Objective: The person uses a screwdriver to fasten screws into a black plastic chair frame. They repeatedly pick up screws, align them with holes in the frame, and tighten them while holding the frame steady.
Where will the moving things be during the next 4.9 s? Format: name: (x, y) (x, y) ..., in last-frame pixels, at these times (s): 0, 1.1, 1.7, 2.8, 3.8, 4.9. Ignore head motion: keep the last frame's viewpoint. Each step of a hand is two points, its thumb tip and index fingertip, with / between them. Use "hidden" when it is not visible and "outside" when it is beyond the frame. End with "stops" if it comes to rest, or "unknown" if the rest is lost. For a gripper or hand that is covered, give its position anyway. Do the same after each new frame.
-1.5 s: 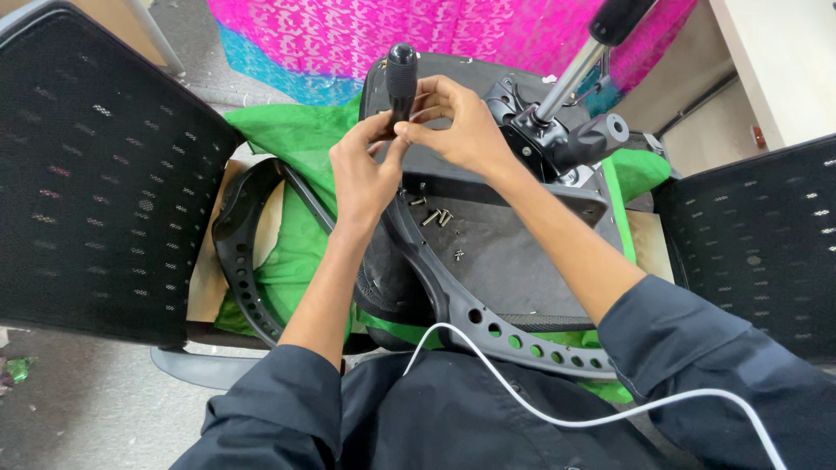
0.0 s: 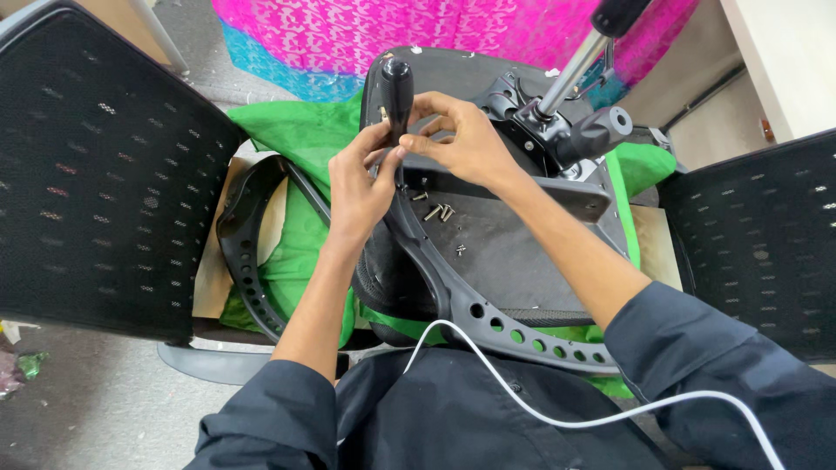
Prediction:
right hand: (405, 145)/(406, 114) (387, 147)/(413, 127) (395, 144)/(397, 113) (384, 155)/(418, 139) (388, 142)/(407, 124) (392, 143)/(395, 107)

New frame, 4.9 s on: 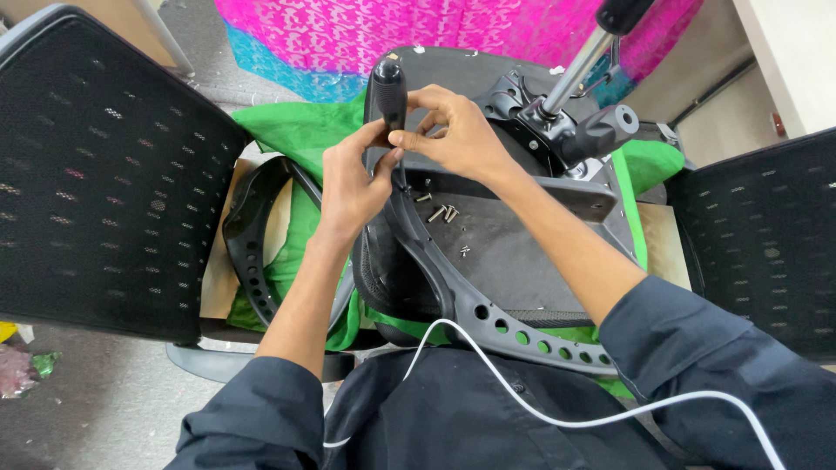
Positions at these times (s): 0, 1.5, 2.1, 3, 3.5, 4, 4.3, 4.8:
black-handled screwdriver: (393, 114) (399, 119) (406, 119) (373, 117) (370, 121) (363, 137) (361, 144) (380, 135)
left hand: (396, 153)/(390, 117) (398, 153)/(391, 123) (405, 146)/(392, 127) (385, 145)/(374, 114) (392, 133)/(358, 103) (382, 155)/(354, 125) (373, 166)/(343, 114) (392, 154)/(373, 115)
right hand: (393, 140)/(396, 104) (396, 148)/(404, 126) (393, 145)/(419, 135) (428, 171)/(419, 164) (420, 228)/(415, 225) (404, 261)/(410, 230) stops

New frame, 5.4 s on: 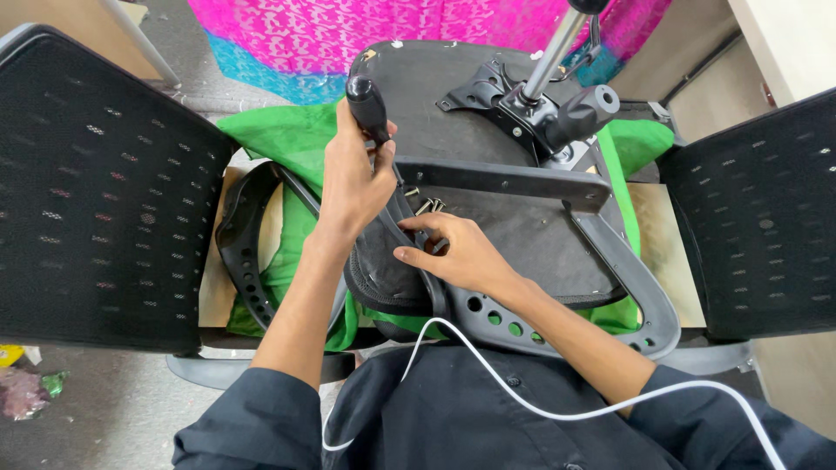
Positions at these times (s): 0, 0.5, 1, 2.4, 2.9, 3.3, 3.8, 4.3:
black-handled screwdriver: (375, 127) (368, 123) (368, 121) (380, 111) (390, 104) (359, 121) (359, 122) (370, 113)
left hand: (385, 144)/(368, 105) (377, 139)/(361, 102) (391, 124)/(360, 99) (396, 127)/(346, 68) (392, 129)/(358, 63) (355, 86)/(357, 85) (309, 76)/(361, 106) (323, 55)/(370, 98)

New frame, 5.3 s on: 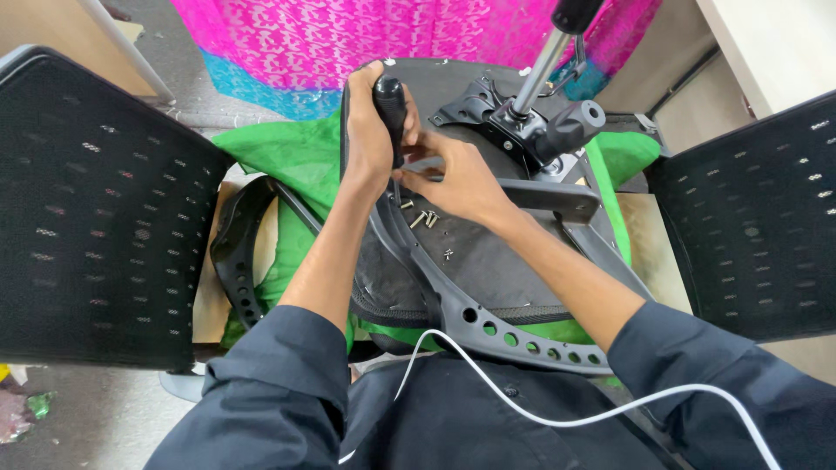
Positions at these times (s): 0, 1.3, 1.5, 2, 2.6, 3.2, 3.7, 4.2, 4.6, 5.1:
black-handled screwdriver: (393, 128) (427, 158) (421, 142) (400, 109) (385, 105) (380, 104) (369, 109) stops
left hand: (369, 62)/(399, 116) (385, 204)/(382, 206) (384, 202)/(385, 206) (378, 205)/(391, 207) (377, 204)/(383, 210) stops
right hand: (400, 176)/(406, 147) (421, 175)/(434, 149) (415, 161)/(424, 138) (396, 118)/(386, 120) (376, 124)/(375, 110) (375, 122)/(367, 109) (365, 132)/(363, 115) (366, 141)/(370, 112) (369, 143)/(372, 122) (357, 142)/(369, 114)

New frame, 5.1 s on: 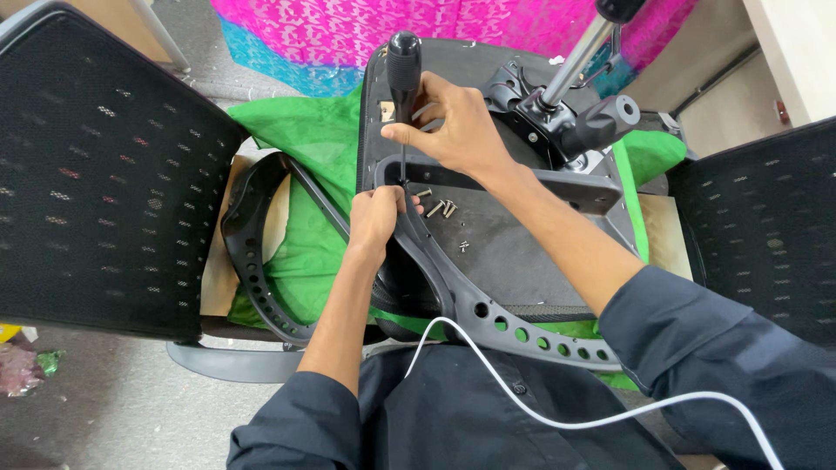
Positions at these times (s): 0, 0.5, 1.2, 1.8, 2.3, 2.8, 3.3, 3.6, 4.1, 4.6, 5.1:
black-handled screwdriver: (404, 103) (428, 116) (404, 103) (404, 109) (425, 112) (424, 110) (396, 115) (389, 115) (399, 120) (412, 112) (405, 113)
right hand: (387, 131)/(401, 103) (395, 136)/(418, 115) (385, 145)/(395, 112) (390, 139)/(391, 129) (386, 145)/(418, 135) (387, 140)/(413, 124) (386, 142)/(387, 128) (377, 146)/(386, 129) (371, 158)/(395, 132) (385, 144)/(403, 124) (396, 145)/(386, 127)

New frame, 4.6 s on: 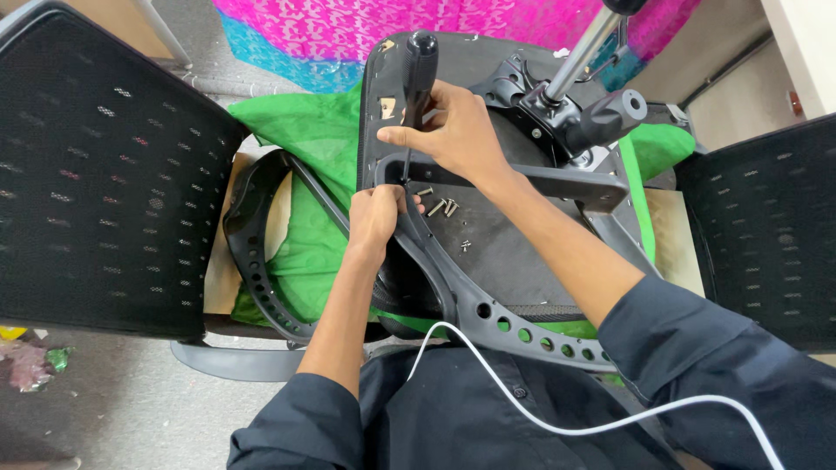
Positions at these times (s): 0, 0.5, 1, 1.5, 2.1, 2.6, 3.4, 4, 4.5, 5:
right hand: (387, 136)/(405, 115) (399, 137)/(388, 118) (385, 148)/(389, 120) (379, 150)/(402, 122) (394, 130)/(402, 103) (390, 128)/(395, 115) (389, 131)/(392, 109) (398, 113)/(401, 106) (391, 121)/(421, 111) (396, 124)/(416, 104)

